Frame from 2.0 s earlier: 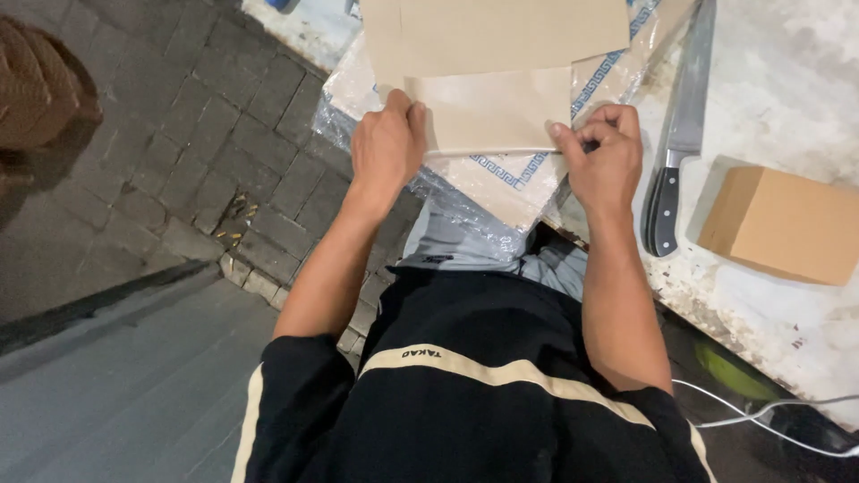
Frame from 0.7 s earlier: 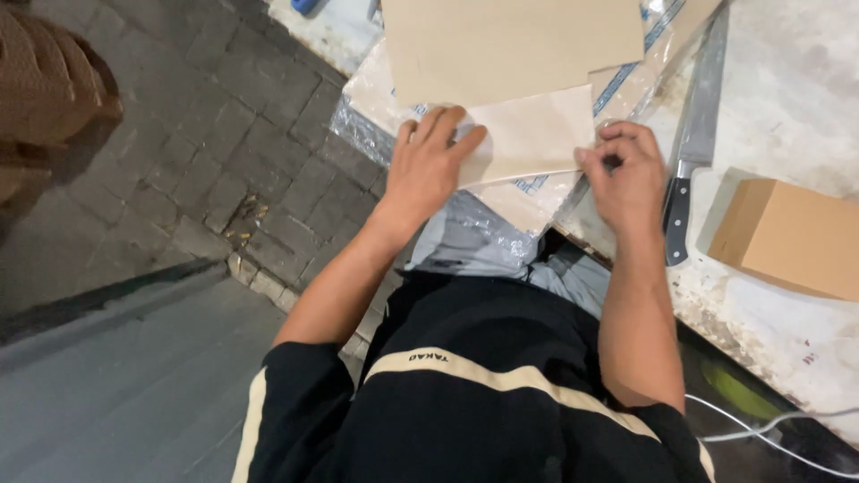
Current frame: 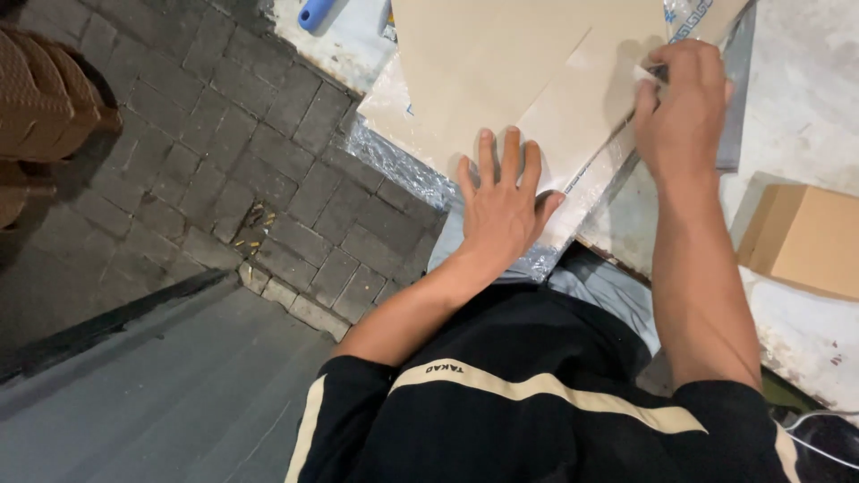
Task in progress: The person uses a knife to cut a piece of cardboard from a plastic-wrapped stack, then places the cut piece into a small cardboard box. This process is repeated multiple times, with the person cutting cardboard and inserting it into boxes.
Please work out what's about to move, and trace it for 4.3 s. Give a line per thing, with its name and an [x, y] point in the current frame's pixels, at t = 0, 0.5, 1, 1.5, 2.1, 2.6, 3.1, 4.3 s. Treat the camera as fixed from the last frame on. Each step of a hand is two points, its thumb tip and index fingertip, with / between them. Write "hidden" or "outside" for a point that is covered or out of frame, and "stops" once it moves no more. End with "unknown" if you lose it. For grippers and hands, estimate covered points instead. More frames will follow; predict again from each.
brown paper sheet with a glossy side: [570, 127] [562, 129] [560, 128] [560, 129] [580, 136] [575, 125] [582, 133] [517, 151]
left hand: [561, 190]/[530, 146] [566, 197]/[536, 148] [551, 189]/[531, 146] [555, 190]/[530, 143] [560, 203]/[531, 145] [560, 202]/[529, 142] [556, 207]/[530, 143] [495, 197]/[507, 196]
right hand: [640, 91]/[649, 64] [552, 145]/[583, 79] [548, 143]/[576, 77] [549, 142]/[577, 77] [615, 124]/[668, 31] [563, 173]/[640, 43] [735, 36]/outside [666, 240]/[700, 219]

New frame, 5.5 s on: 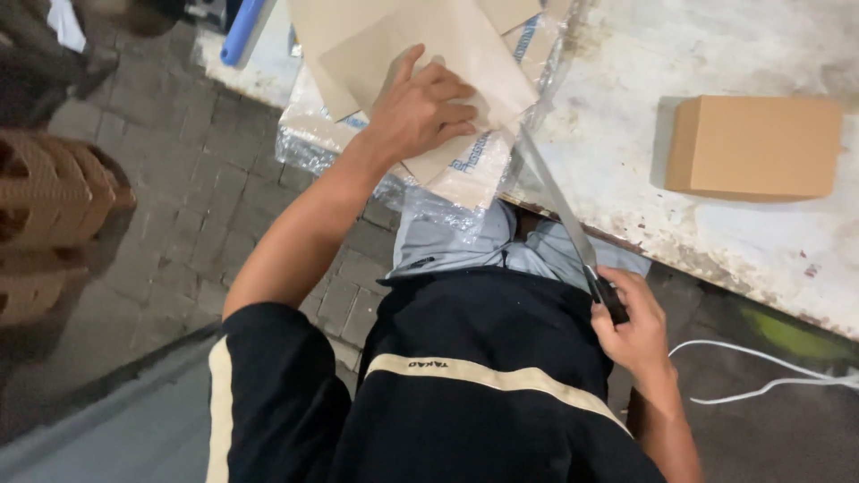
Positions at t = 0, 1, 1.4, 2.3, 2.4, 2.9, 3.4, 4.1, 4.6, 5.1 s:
large kitchen knife with black handle: [569, 221] [515, 174] [524, 159] [536, 153] [543, 156] [568, 141] [569, 197] [523, 140] [522, 111] [516, 88]
brown paper sheet with a glossy side: [443, 81] [468, 116] [453, 112] [458, 111] [455, 111] [457, 109] [447, 130] [444, 105] [442, 118] [452, 112]
left hand: [474, 132]/[472, 115] [507, 125]/[502, 60] [495, 123]/[487, 64] [510, 126]/[477, 54] [507, 126]/[475, 52] [507, 128]/[474, 53] [471, 101]/[474, 58] [463, 82]/[440, 18] [460, 106]/[436, 39] [462, 92]/[450, 24]
right hand: [602, 303]/[602, 271] [520, 222]/[525, 181] [535, 215]/[535, 181] [545, 211]/[547, 176] [559, 216]/[559, 184] [584, 214]/[589, 185] [591, 264]/[594, 241] [543, 196]/[537, 167] [537, 162]/[526, 135] [543, 141]/[533, 119]

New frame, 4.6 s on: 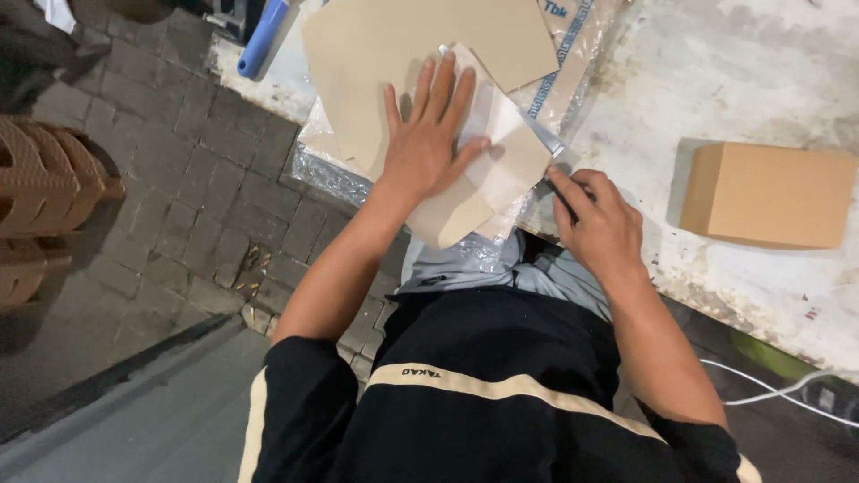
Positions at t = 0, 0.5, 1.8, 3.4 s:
large kitchen knife with black handle: [549, 145] [544, 120] [547, 92] [488, 57]
brown paper sheet with a glossy side: [470, 148] [478, 140] [485, 134] [352, 63]
left hand: [489, 137]/[469, 70] [489, 121]/[483, 53] [488, 120]/[479, 53] [274, 21]/outside
right hand: [561, 195]/[553, 170] [566, 175]/[559, 154] [578, 126]/[575, 123] [760, 263]/outside

